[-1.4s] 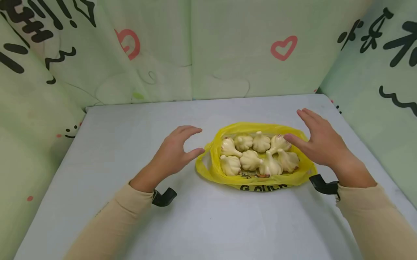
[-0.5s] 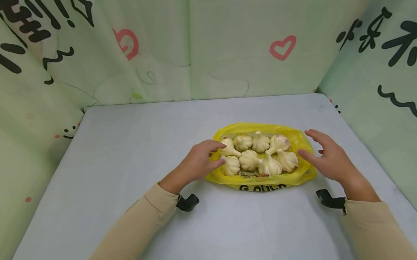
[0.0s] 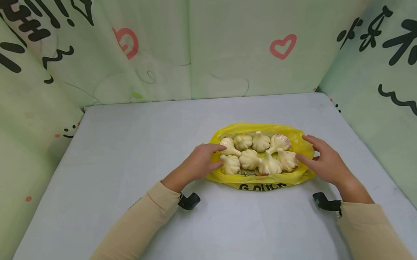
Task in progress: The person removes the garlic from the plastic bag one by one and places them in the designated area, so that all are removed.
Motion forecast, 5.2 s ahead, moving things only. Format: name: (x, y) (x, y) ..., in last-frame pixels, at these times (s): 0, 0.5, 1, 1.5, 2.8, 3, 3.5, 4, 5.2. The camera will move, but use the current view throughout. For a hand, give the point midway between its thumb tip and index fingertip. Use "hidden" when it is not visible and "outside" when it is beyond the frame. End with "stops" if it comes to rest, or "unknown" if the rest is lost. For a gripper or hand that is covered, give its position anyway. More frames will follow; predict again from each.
white garlic bulb: (231, 165) (231, 165) (231, 165) (232, 160) (196, 142) (191, 144) (176, 146) (164, 146) (150, 139)
left hand: (230, 156) (233, 159) (233, 161) (233, 156) (200, 137) (195, 136) (182, 138) (170, 137) (155, 130)

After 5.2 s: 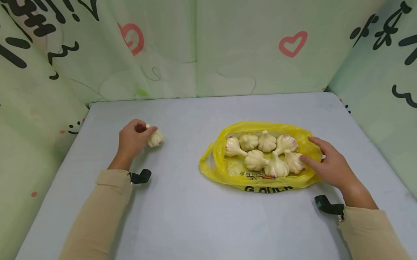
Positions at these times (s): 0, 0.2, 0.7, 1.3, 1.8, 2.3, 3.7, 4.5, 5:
white garlic bulb: (154, 137) (154, 137) (153, 136) (153, 134) (153, 133) (151, 132) (149, 124) stops
left hand: (159, 128) (159, 127) (158, 126) (157, 127) (155, 126) (157, 129) (152, 122) (150, 123) (148, 122)

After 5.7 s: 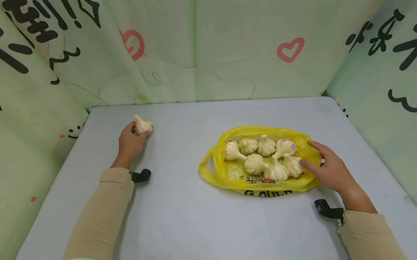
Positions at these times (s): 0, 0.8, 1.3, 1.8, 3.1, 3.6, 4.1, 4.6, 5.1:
white garlic bulb: (233, 150) (233, 150) (233, 150) (233, 150) (233, 152) (234, 151) (225, 139) (207, 129) (184, 124)
left hand: (149, 126) (184, 124) (230, 141) (245, 149) (239, 151) (239, 150) (228, 139) (209, 129) (188, 124)

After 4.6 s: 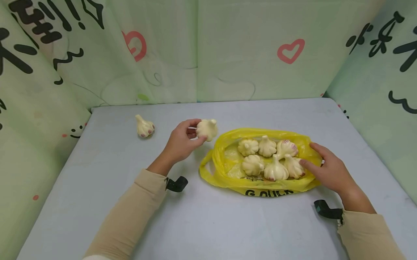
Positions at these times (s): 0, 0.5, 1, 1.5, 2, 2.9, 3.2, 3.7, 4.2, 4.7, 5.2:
white garlic bulb: (207, 129) (185, 125) (171, 125) (170, 127) (170, 127) (168, 125) (165, 124) stops
left hand: (210, 129) (188, 124) (174, 125) (172, 128) (173, 126) (172, 128) (170, 127) (168, 127) (173, 123) (210, 129) (245, 153)

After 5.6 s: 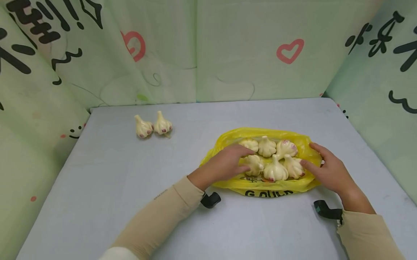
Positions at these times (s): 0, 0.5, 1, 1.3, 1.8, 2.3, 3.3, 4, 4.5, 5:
white garlic bulb: (253, 165) (254, 165) (254, 166) (254, 166) (254, 165) (253, 161) (247, 148) (235, 138) (225, 129) (222, 126)
left hand: (257, 161) (258, 164) (259, 164) (258, 164) (259, 163) (258, 159) (251, 146) (242, 134) (231, 127) (230, 125)

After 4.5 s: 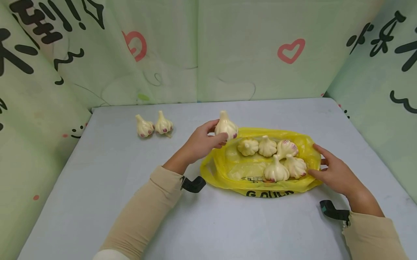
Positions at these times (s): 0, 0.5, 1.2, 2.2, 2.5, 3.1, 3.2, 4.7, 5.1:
white garlic bulb: (226, 129) (222, 126) (215, 127) (194, 125) (192, 129) (192, 131) (192, 130) (187, 125) (186, 124)
left hand: (231, 127) (231, 125) (220, 127) (197, 124) (195, 128) (199, 131) (198, 131) (193, 124) (191, 126)

